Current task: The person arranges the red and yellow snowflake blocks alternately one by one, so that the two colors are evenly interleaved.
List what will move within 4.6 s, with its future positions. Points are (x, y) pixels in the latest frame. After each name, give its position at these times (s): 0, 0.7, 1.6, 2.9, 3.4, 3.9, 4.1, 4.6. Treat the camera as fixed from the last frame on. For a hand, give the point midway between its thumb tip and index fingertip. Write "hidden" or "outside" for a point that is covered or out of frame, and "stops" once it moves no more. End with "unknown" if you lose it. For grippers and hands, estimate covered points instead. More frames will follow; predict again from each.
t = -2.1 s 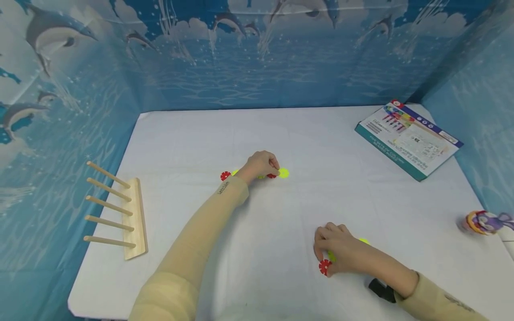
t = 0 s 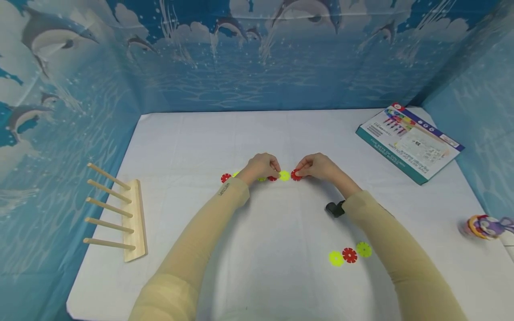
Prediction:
left hand: (287, 175) (287, 174) (290, 172) (299, 175) stops
right hand: (305, 172) (304, 173) (304, 174) (310, 173) (339, 201) (367, 241) (368, 249) (369, 251)

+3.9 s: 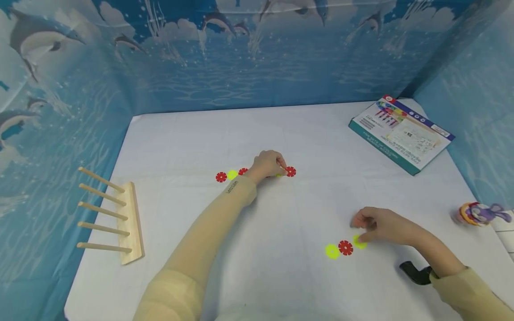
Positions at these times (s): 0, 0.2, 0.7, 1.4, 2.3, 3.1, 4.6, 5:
yellow snowflake block: (360, 242) (360, 242) (359, 241) (353, 230) (305, 171) stops
left hand: (293, 171) (294, 171) (294, 171) (293, 171) (293, 172) (294, 172) (304, 170) (304, 170)
right hand: (361, 234) (363, 241) (364, 244) (359, 231) (313, 169) stops

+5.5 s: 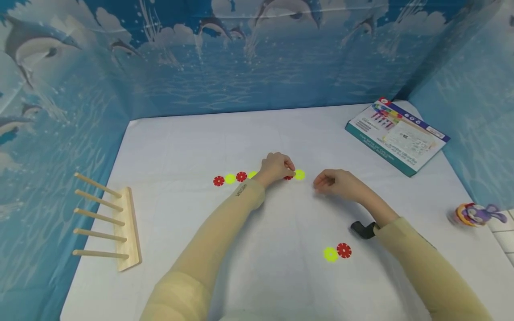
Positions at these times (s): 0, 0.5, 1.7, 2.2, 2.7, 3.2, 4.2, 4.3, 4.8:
red snowflake block: (344, 251) (344, 251) (344, 251) (336, 224) (316, 180) (311, 174) stops
right hand: (324, 188) (348, 238) (351, 252) (344, 223) (325, 178) (321, 171) stops

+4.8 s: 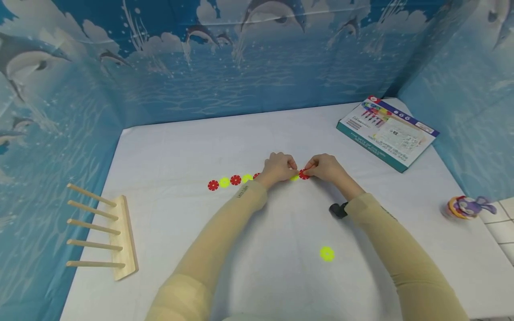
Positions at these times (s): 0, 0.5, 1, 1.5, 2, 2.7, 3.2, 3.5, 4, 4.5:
yellow snowflake block: (327, 253) (327, 253) (327, 253) (327, 253) (326, 252) (325, 243) (320, 186) (316, 175) stops
right hand: (314, 172) (315, 172) (318, 179) (329, 235) (331, 257) (330, 244) (327, 185) (324, 173) stops

